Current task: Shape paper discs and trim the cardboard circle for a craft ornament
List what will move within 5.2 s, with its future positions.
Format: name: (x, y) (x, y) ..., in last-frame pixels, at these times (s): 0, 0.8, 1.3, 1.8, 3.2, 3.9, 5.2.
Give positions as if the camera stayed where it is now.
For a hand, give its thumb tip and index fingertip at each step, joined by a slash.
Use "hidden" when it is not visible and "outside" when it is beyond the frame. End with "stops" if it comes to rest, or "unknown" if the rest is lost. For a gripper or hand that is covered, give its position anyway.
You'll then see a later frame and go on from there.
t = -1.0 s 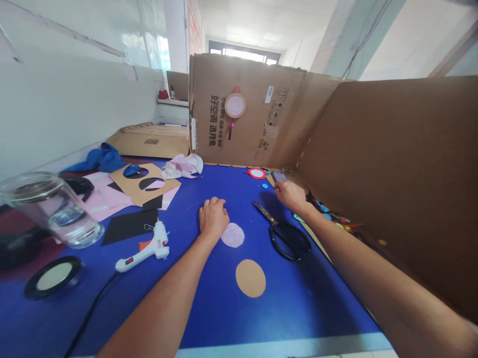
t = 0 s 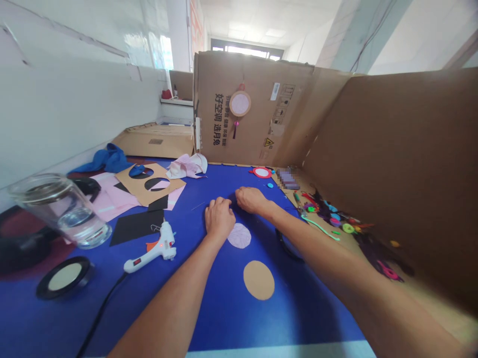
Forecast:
right hand: (240, 198)/(239, 197) (242, 198)/(241, 198) (248, 195)/(248, 195) (272, 195)/(273, 191) (251, 192)/(255, 192) (277, 195)/(281, 192) (243, 227)/(243, 228)

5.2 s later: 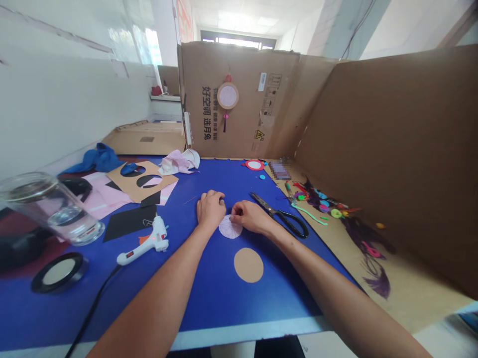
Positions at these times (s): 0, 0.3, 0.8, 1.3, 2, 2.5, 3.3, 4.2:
pale pink paper disc: (230, 227) (236, 217) (242, 210) (239, 203) (241, 205) (235, 200) (234, 200) (241, 204)
left hand: (220, 201)/(225, 198) (238, 197)/(240, 196) (243, 204)/(239, 206) (239, 197)/(234, 198) (242, 199)/(238, 195) (238, 195)/(234, 195) (238, 196)/(234, 196) (244, 198)/(241, 200)
right hand: (234, 218)/(234, 219) (239, 208)/(241, 210) (249, 200)/(248, 199) (263, 196)/(256, 190) (246, 198)/(247, 198) (253, 205)/(249, 204) (252, 204)/(249, 205) (246, 200)/(248, 202)

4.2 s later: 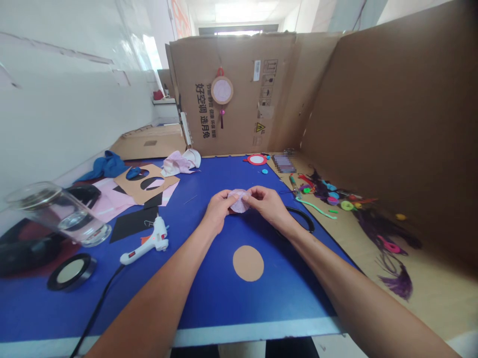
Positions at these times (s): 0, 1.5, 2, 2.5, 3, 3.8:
pale pink paper disc: (239, 201) (245, 206) (247, 206) (244, 205) (245, 199) (244, 200)

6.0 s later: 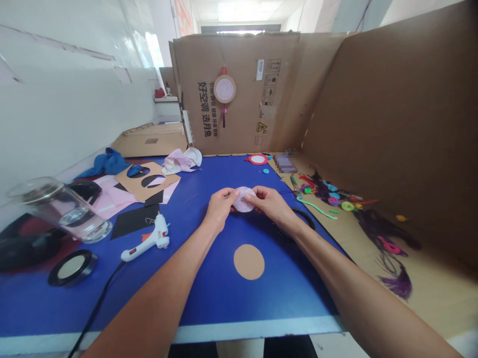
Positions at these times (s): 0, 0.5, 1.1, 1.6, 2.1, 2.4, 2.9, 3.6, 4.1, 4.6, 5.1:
pale pink paper disc: (243, 199) (249, 205) (245, 203) (237, 193) (245, 192) (244, 196) (231, 191) (233, 192) (241, 195) (244, 196) (245, 195)
left hand: (242, 191)/(240, 196) (246, 194)/(244, 200) (245, 195)/(241, 200) (233, 189)/(230, 192) (236, 183)/(245, 191) (249, 194)/(248, 196) (234, 190)/(234, 190) (236, 191)/(235, 191) (244, 195)/(244, 195) (248, 197)/(246, 199) (250, 201)/(248, 197)
right hand: (243, 196)/(251, 201) (245, 193)/(250, 198) (246, 192)/(250, 196) (251, 202)/(245, 179) (251, 190)/(253, 194) (249, 192)/(252, 195) (253, 206)/(250, 205) (287, 190)/(279, 184) (244, 197)/(245, 194) (247, 195)/(250, 197) (246, 200)/(250, 199)

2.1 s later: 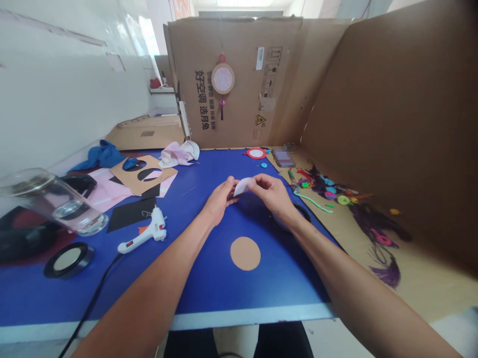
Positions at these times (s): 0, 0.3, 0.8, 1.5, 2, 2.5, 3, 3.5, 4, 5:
pale pink paper disc: (243, 186) (242, 190) (229, 186) (230, 186) (239, 189) (241, 190) (243, 189) (243, 188) (245, 191) (240, 192)
left hand: (234, 176)/(242, 185) (246, 188)/(246, 190) (231, 184)/(231, 184) (234, 185)/(232, 186) (241, 189)/(242, 189) (245, 191)/(244, 194) (247, 195)/(245, 191) (246, 194)/(245, 191) (240, 190)/(239, 184) (244, 193)/(245, 186)
right hand: (248, 184)/(250, 188) (247, 186)/(249, 189) (251, 200)/(247, 199) (284, 184)/(277, 178) (242, 191)/(242, 188) (244, 189)/(247, 191) (243, 194)/(248, 193) (242, 193)/(248, 194) (247, 185)/(251, 189) (251, 181)/(252, 176)

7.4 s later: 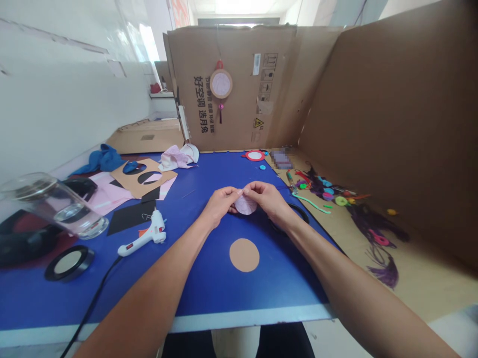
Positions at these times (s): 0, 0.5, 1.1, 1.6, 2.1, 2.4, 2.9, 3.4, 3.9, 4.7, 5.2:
pale pink paper disc: (245, 202) (244, 199) (243, 199) (247, 197) (239, 195) (249, 188) (237, 186) (232, 191) stops
left hand: (246, 192)/(243, 199) (244, 191)/(240, 198) (243, 192)/(239, 196) (245, 191)/(240, 196) (242, 192)/(237, 194) (225, 181)/(224, 185) (193, 176)/(195, 178) (206, 182)/(207, 184) (219, 189)/(222, 186) (239, 198)/(237, 189) (234, 196)/(235, 184)
right hand: (243, 189)/(246, 194) (243, 189)/(246, 193) (242, 191)/(245, 193) (243, 189)/(245, 192) (241, 193)/(244, 194) (251, 185)/(255, 187) (235, 181)/(241, 184) (269, 162)/(272, 163) (283, 185)/(280, 185) (281, 186)/(276, 186) (281, 187)/(276, 186)

